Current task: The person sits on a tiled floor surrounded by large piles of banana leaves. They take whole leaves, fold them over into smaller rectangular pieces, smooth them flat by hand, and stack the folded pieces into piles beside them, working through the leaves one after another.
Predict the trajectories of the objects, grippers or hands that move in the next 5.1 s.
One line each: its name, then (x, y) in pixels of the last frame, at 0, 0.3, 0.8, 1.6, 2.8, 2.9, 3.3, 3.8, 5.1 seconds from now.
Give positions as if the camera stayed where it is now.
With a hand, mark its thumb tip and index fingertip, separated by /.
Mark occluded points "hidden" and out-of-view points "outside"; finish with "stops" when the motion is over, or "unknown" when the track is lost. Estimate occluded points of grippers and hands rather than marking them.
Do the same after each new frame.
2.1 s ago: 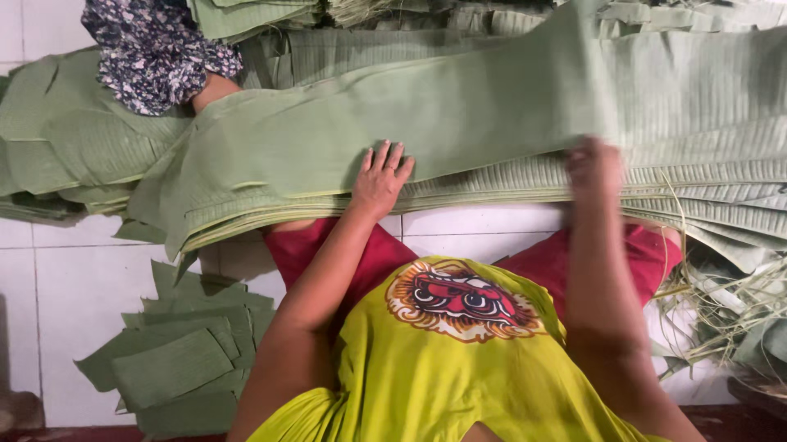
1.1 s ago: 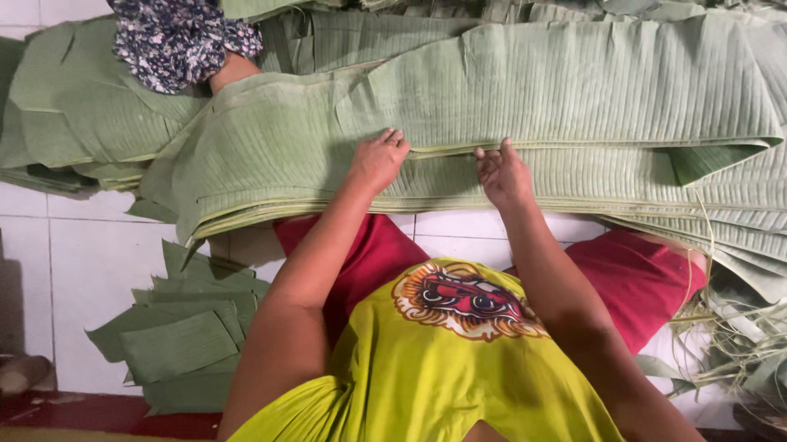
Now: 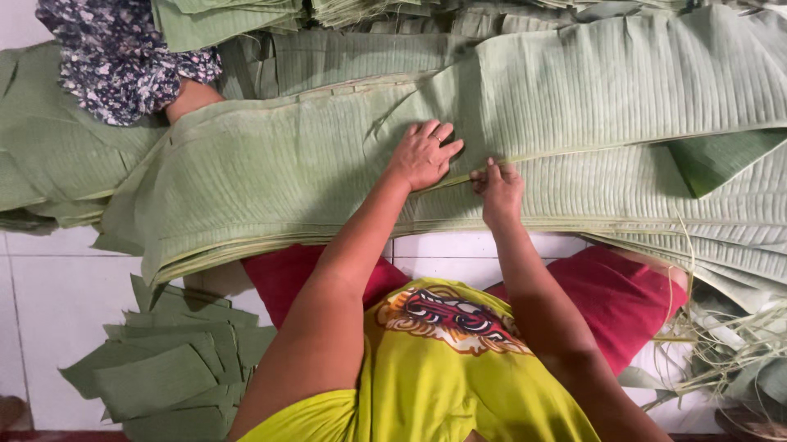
long banana leaf: (590, 88) (599, 104) (584, 86) (560, 93) (520, 103) (525, 99) (529, 114) (538, 105) (554, 97)
rounded banana leaf piece: hidden (400, 138) (407, 143) (425, 177) (602, 102) (670, 52) outside hidden hidden
thin leaf rib strip: hidden hidden (426, 191) (401, 168) (401, 168) (401, 168) (401, 168) (401, 168) hidden
left hand: (446, 161)/(458, 146) (443, 167)/(443, 157) (423, 106)/(441, 100) (416, 115)/(416, 110) (384, 131)/(385, 125) (382, 134)/(382, 131) (370, 154)/(372, 148) (378, 139)/(375, 138) (449, 149)/(457, 122)
right hand: (490, 154)/(485, 156) (510, 200)/(502, 203) (481, 177)/(479, 175) (447, 171)/(450, 174) (648, 126)/(652, 131) (703, 82)/(705, 87) outside (508, 164)/(496, 172) (431, 243)/(426, 236)

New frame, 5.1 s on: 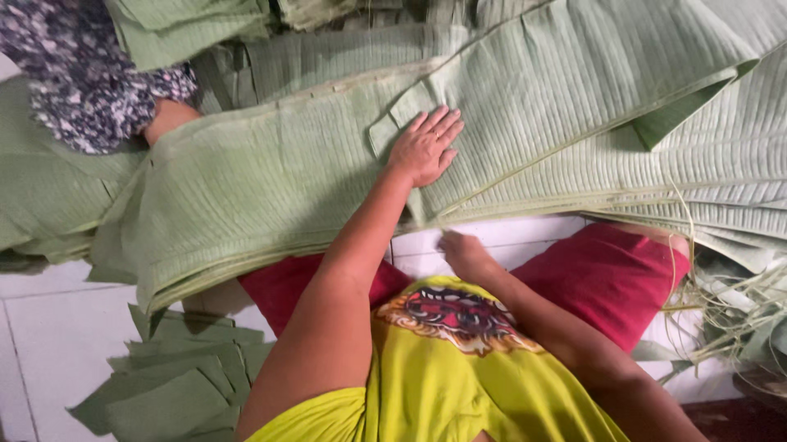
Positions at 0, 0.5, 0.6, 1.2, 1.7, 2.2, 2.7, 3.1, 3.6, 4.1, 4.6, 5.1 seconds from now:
long banana leaf: (566, 86) (568, 89) (566, 84) (627, 98) (536, 86) (532, 101) (524, 92) (557, 96) (518, 99) (513, 106) (520, 97) (511, 98)
left hand: (454, 152)/(459, 122) (463, 165)/(477, 142) (467, 167)/(482, 150) (467, 170)/(480, 133) (456, 146)/(458, 109) (448, 158)/(450, 128) (462, 177)/(474, 158) (466, 174)/(479, 152) (362, 73)/(348, 53) (443, 159)/(446, 127) (444, 159)/(449, 129) (458, 174)/(466, 158)
right hand: (443, 255)/(437, 247) (553, 173)/(552, 165) (540, 152)/(537, 156) (606, 210)/(603, 220) (416, 211)/(417, 216) (528, 270)/(531, 272) (503, 157)/(502, 167) (527, 183)/(516, 181) (451, 201)/(448, 205) (404, 234)/(407, 234) (525, 234)/(533, 216) (495, 158)/(494, 169)

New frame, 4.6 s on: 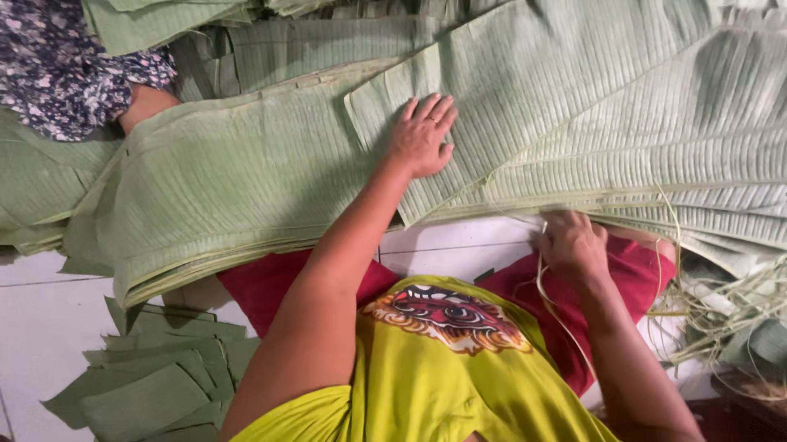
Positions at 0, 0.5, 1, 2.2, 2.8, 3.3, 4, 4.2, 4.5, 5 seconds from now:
long banana leaf: (535, 80) (525, 80) (583, 93) (505, 98) (502, 99) (502, 95) (540, 99) (548, 123) (476, 127) (456, 128)
left hand: (448, 147)/(455, 114) (463, 164)/(472, 146) (471, 158)/(484, 122) (355, 94)/(348, 83) (446, 146)/(455, 113) (449, 149)/(454, 115) (469, 164)/(480, 130) (465, 153)/(474, 106) (463, 120)/(467, 86) (455, 148)/(460, 116)
right hand: (535, 232)/(544, 212) (505, 148)/(503, 159) (554, 175)/(541, 176) (422, 204)/(420, 209) (406, 217)/(410, 229) (548, 250)/(550, 240) (538, 168)/(533, 165) (552, 213)/(547, 212) (456, 225)/(451, 227) (510, 246)/(505, 242)

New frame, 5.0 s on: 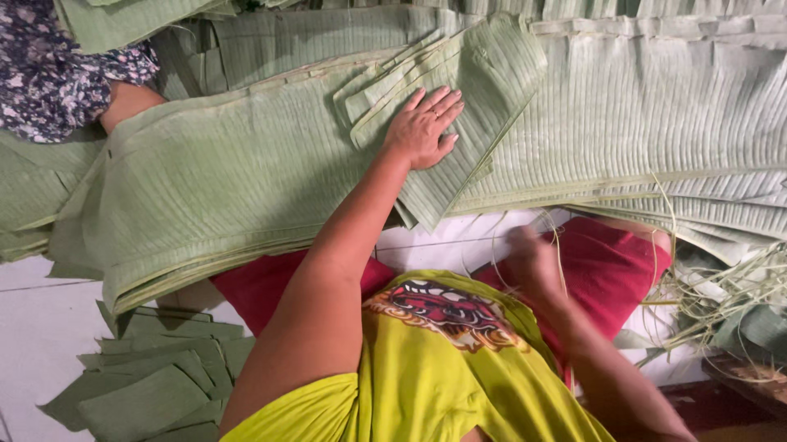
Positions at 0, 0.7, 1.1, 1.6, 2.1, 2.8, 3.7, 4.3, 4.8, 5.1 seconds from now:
long banana leaf: (455, 117) (441, 113) (428, 139) (414, 135) (412, 134) (409, 134) (407, 136) (407, 136) (407, 136) (407, 128)
small banana leaf piece: hidden hidden (505, 153) (458, 155) (460, 157) (519, 151) (774, 5) outside hidden hidden
left hand: (454, 138)/(459, 103) (464, 151)/(475, 129) (462, 115)/(459, 70) (461, 145)/(459, 104) (459, 138)/(459, 100) (456, 123)/(454, 88) (448, 158)/(450, 115) (437, 176)/(438, 136) (448, 160)/(449, 118) (444, 136)/(435, 110)
right hand: (512, 238)/(506, 234) (490, 128)/(497, 135) (520, 211)/(512, 228) (469, 218)/(468, 222) (573, 192)/(589, 179) (533, 168)/(533, 176) (741, 55)/(758, 41) outside (776, 154)/(770, 158) (663, 114)/(652, 114)

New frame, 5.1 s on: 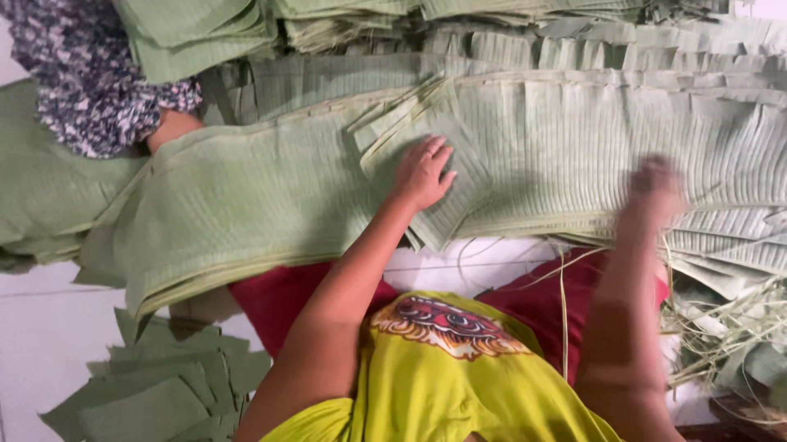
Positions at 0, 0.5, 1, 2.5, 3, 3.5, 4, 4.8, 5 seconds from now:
long banana leaf: (421, 162) (423, 165) (444, 153) (213, 18) hidden hidden hidden hidden hidden
long banana leaf: (504, 153) (504, 153) (504, 153) (504, 153) (504, 153) (466, 142) (465, 147) (562, 124) (556, 123)
left hand: (453, 172)/(446, 148) (400, 188)/(382, 192) (407, 178)/(402, 163) outside/(162, 4) (358, 133)/(360, 117) (403, 213)/(411, 192) (396, 216)/(397, 204) (450, 180)/(454, 156) (450, 177)/(446, 153)
right hand: (661, 159)/(651, 159) (457, 156)/(481, 149) (469, 169)/(476, 146) (538, 272)/(535, 270) (675, 286)/(659, 264) unknown

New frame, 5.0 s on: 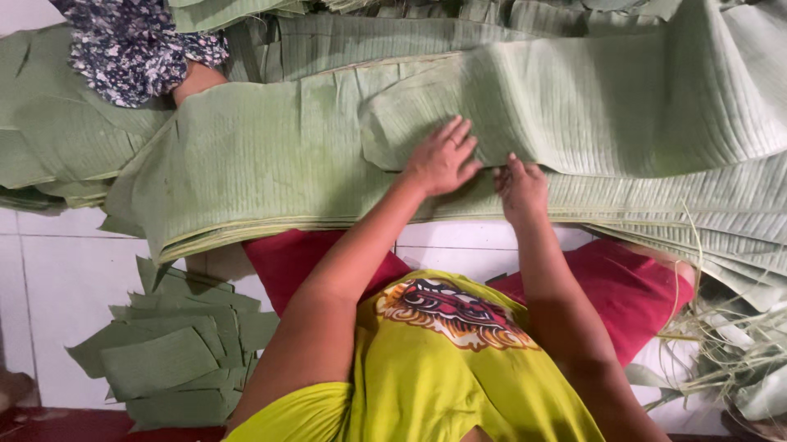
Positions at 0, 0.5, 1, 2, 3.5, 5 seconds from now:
long banana leaf: (590, 108) (594, 124) (593, 111) (608, 89) (590, 82) (581, 82)
left hand: (471, 159)/(470, 134) (437, 137)/(435, 101) (418, 107)/(414, 84) (452, 141)/(446, 107) (460, 147)/(467, 121) (461, 147)/(464, 114)
right hand: (512, 148)/(506, 156) (514, 197)/(503, 193) (451, 190)/(445, 192) (555, 176)/(553, 167) (536, 162)/(533, 156) (528, 164)/(522, 168)

